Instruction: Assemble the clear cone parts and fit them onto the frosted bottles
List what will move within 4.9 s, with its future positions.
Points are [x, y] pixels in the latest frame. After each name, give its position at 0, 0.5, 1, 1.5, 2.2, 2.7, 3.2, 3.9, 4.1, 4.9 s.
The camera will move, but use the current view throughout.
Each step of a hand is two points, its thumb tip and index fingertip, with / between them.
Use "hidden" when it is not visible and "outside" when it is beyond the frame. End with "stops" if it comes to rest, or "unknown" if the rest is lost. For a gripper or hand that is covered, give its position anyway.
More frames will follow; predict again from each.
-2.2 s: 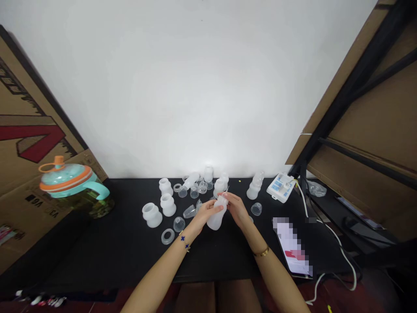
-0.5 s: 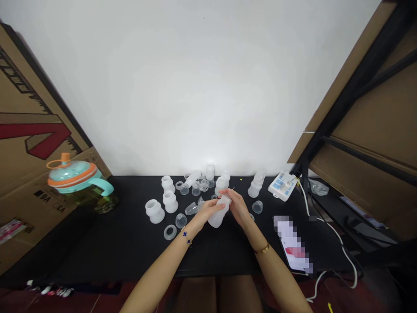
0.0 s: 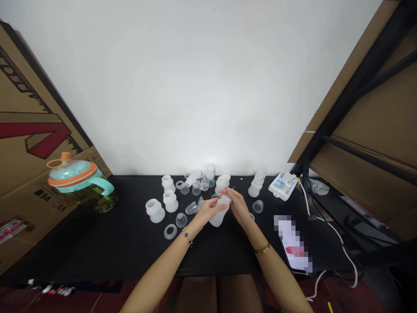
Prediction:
frosted baby bottle: [219, 212] [219, 212] [220, 212] [220, 212] [218, 210] [219, 210] [219, 208] [218, 209] [214, 203] [217, 207]
left hand: [228, 205]/[228, 203] [228, 206]/[228, 203] [228, 207]/[227, 204] [229, 207]/[226, 204] [225, 201]/[225, 197] [226, 202]/[227, 198] [228, 206]/[227, 196] [226, 203]/[223, 197] [221, 198]/[217, 193] [222, 200]/[219, 197]
right hand: [228, 189]/[223, 192] [227, 189]/[222, 192] [227, 189]/[221, 192] [226, 189]/[221, 193] [223, 194]/[219, 191] [222, 194]/[219, 191] [221, 196]/[220, 191] [222, 192]/[220, 189] [234, 186]/[235, 182] [255, 204]/[256, 197]

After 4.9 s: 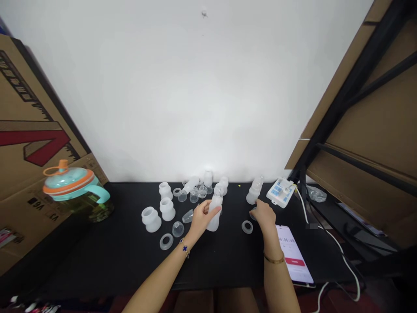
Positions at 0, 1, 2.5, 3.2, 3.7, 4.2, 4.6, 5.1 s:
clear cone cap: [253, 214] [229, 194] [226, 198] stops
right hand: [253, 211]/[254, 204] [234, 193]/[235, 189] [230, 194]/[228, 189] stops

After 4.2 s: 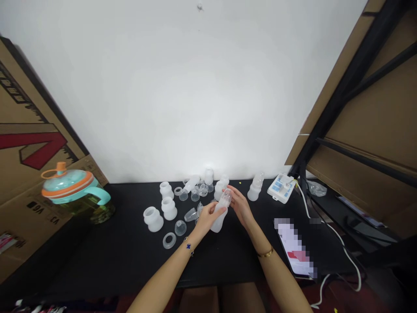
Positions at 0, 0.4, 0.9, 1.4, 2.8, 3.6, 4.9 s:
right hand: [231, 191]/[227, 187] [231, 192]/[227, 189] [231, 192]/[227, 189] [231, 192]/[227, 189] [230, 193]/[226, 190] [229, 194]/[225, 188] [218, 209]/[221, 186]

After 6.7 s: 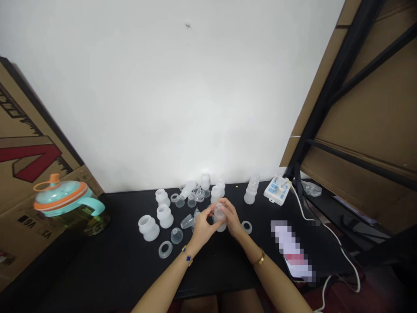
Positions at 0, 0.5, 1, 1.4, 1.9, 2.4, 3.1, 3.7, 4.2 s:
left hand: [224, 219]/[221, 209] [225, 220]/[221, 210] [225, 221]/[220, 213] [225, 223]/[220, 211] [227, 226]/[224, 216] [228, 225]/[226, 210] [226, 223]/[225, 215] [225, 225]/[225, 218] [225, 225]/[222, 222]

